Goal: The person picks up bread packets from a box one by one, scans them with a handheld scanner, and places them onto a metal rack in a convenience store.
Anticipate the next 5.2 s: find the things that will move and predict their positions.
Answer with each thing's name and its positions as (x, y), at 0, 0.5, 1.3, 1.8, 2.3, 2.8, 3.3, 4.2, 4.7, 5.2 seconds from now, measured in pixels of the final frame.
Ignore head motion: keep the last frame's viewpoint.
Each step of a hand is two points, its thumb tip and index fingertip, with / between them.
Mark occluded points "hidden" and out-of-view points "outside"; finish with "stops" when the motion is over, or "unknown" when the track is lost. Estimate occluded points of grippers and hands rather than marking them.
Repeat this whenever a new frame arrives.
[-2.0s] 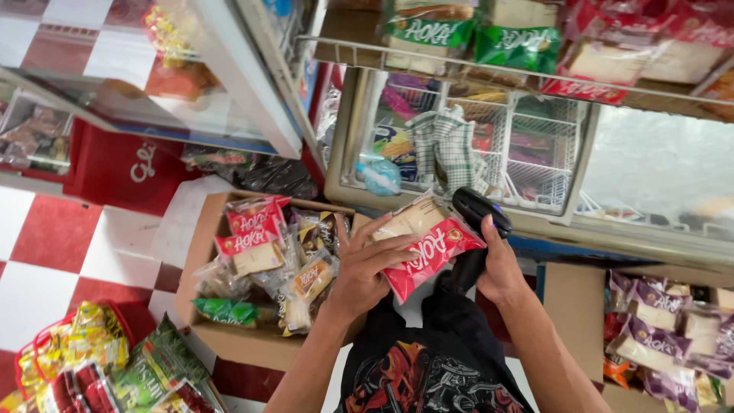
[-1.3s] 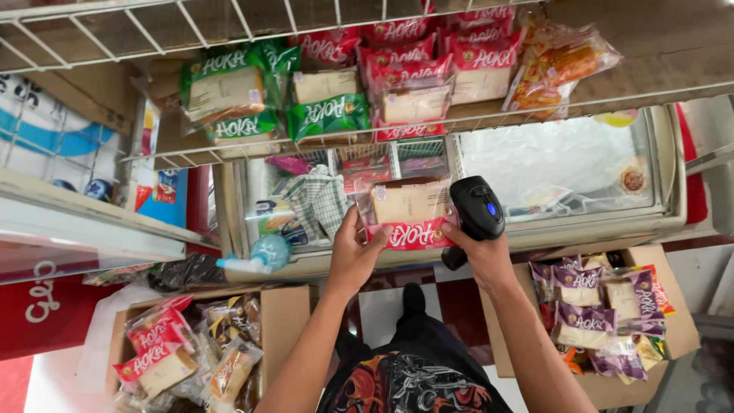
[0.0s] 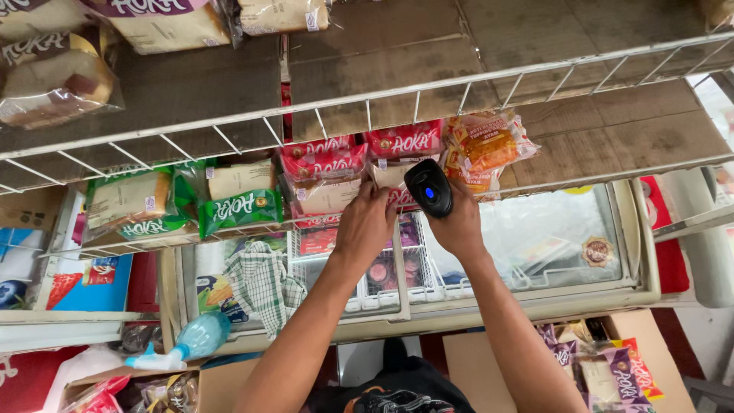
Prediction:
black handheld barcode scanner: (429, 188) (438, 215) outside outside outside outside outside outside outside outside
red Aoka bread packet: (397, 179) (408, 192) hidden hidden hidden hidden hidden hidden hidden hidden
left hand: (392, 204)/(387, 191) (406, 238)/(386, 206) outside outside outside outside outside outside outside outside
right hand: (427, 202)/(433, 185) (431, 228)/(439, 205) outside outside outside outside outside outside outside outside

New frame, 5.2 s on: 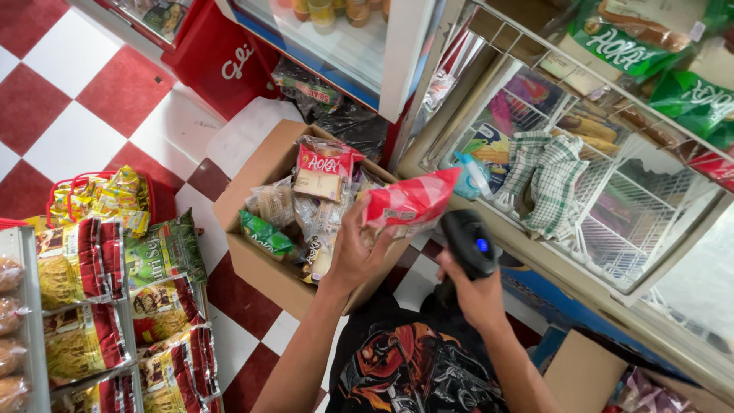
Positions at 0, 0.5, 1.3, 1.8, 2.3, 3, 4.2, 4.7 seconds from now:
black handheld barcode scanner: (469, 242) (612, 267) outside outside outside outside outside outside
red Aoka bread packet: (408, 204) (556, 258) outside outside outside outside outside outside
left hand: (392, 228)/(380, 200) (530, 278)/(550, 270) outside outside outside outside outside outside
right hand: (441, 260)/(442, 252) (587, 278)/(591, 250) outside outside outside outside outside outside

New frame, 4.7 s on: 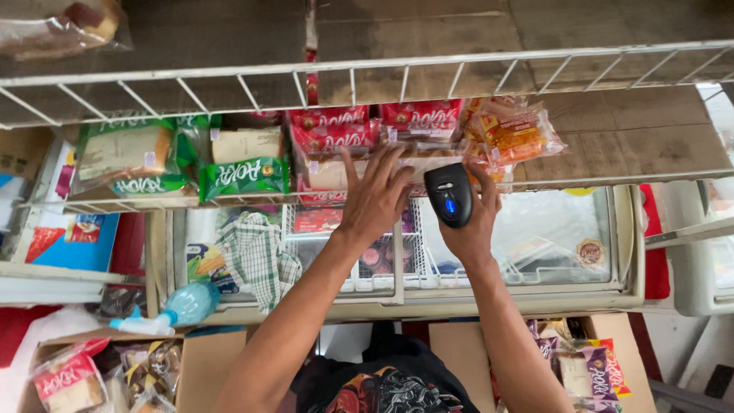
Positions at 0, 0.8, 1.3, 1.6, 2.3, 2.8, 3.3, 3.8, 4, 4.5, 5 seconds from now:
black handheld barcode scanner: (450, 194) (209, 389) (163, 412) (160, 408) (123, 390) (106, 388) outside outside outside (150, 363) (289, 322)
red Aoka bread packet: (71, 380) (71, 380) (71, 380) (69, 383) outside outside outside outside outside outside (186, 377)
left hand: (400, 191)/(406, 172) outside outside (115, 392)/(83, 381) outside outside outside outside outside outside (150, 405)/(121, 348)
right hand: (438, 208)/(451, 183) outside/(195, 401) outside outside outside/(116, 402) outside/(101, 404) outside outside outside (132, 397)/(137, 364) (262, 351)/(270, 323)

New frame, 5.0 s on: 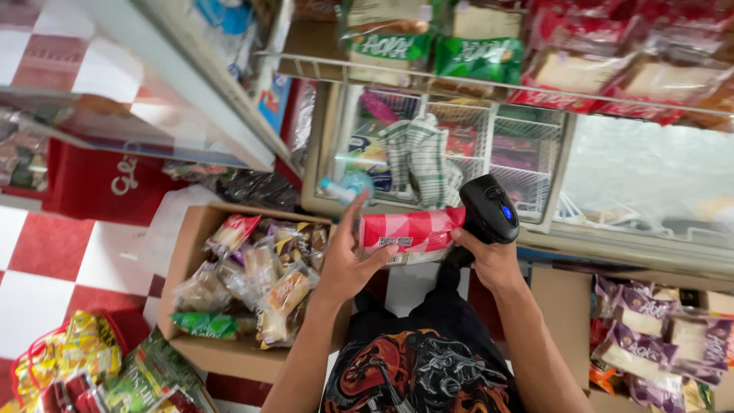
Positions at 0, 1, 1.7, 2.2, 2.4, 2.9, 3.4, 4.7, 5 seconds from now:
black handheld barcode scanner: (489, 209) (713, 124) outside (713, 95) (596, 151) (383, 251) (316, 273) (283, 240) (294, 236)
red Aoka bread packet: (411, 234) (634, 111) (672, 42) (668, 53) stops
red Aoka bread packet: (232, 235) (232, 235) (232, 235) (232, 235) (232, 235) (232, 235) (232, 235) (239, 265) (256, 250)
left hand: (390, 249)/(358, 196) (584, 129)/(588, 102) (631, 49)/(639, 27) (632, 79)/(644, 64) (578, 146)/(582, 137) (330, 282)/(332, 278) (259, 271)/(232, 256) (231, 286)/(221, 275) (250, 274)/(243, 262)
right hand: (453, 233)/(465, 209) (661, 134)/(679, 111) (699, 63)/(716, 52) (676, 91)/(688, 90) (565, 158)/(568, 155) (374, 270)/(366, 257) (310, 293)/(316, 282) (263, 263)/(266, 234) (276, 258)/(279, 232)

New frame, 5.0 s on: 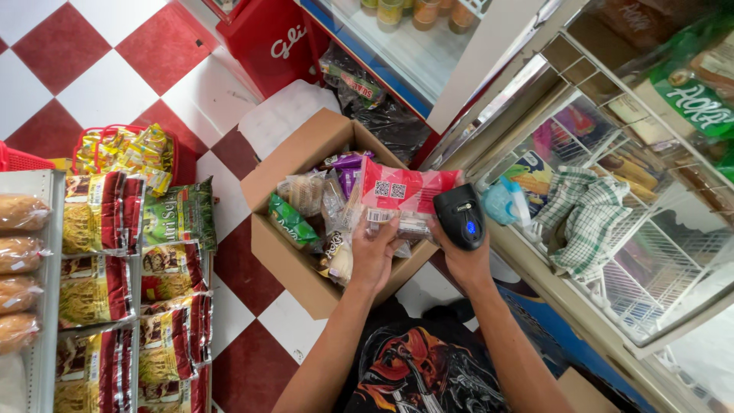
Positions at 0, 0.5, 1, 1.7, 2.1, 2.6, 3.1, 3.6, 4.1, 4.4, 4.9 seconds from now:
black handheld barcode scanner: (460, 217) (459, 240) (442, 257) (604, 261) (681, 325) outside outside outside outside outside (457, 251)
red Aoka bread packet: (401, 200) (419, 189) (425, 190) (542, 255) (624, 319) (723, 294) outside outside outside outside hidden
left hand: (393, 221)/(388, 203) (382, 209)/(402, 194) (387, 216)/(403, 197) (525, 303)/(540, 285) (611, 287)/(609, 235) (706, 279)/(691, 247) outside outside outside outside (401, 252)/(394, 243)
right hand: (430, 225)/(445, 203) (442, 252)/(452, 239) (420, 277)/(421, 270) (588, 277)/(583, 253) (622, 328)/(662, 303) (727, 354)/(731, 344) outside outside outside (699, 302)/(703, 289) (440, 263)/(436, 248)

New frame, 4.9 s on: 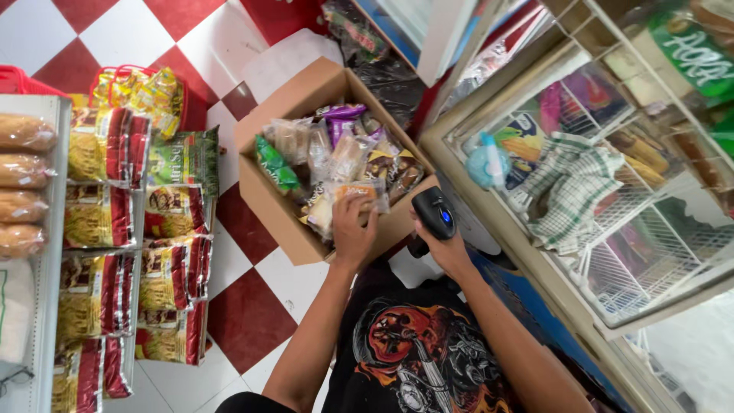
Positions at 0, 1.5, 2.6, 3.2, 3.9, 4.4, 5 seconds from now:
black handheld barcode scanner: (435, 213) (475, 236) (593, 381) (599, 403) outside (649, 411) (675, 411)
clear pastry packet with orange label: (353, 195) (421, 239) (545, 288) (553, 305) (558, 314) (565, 325) (571, 326)
left hand: (376, 209)/(369, 199) (417, 260)/(423, 212) (563, 351)/(599, 292) (570, 370)/(614, 314) (586, 385)/(614, 322) (613, 405)/(624, 326) (627, 373)/(601, 306)
right hand: (415, 223)/(414, 209) (443, 239)/(454, 229) (576, 392)/(586, 386) outside/(612, 404) outside/(613, 407) (598, 397)/(623, 391) (628, 395)/(652, 386)

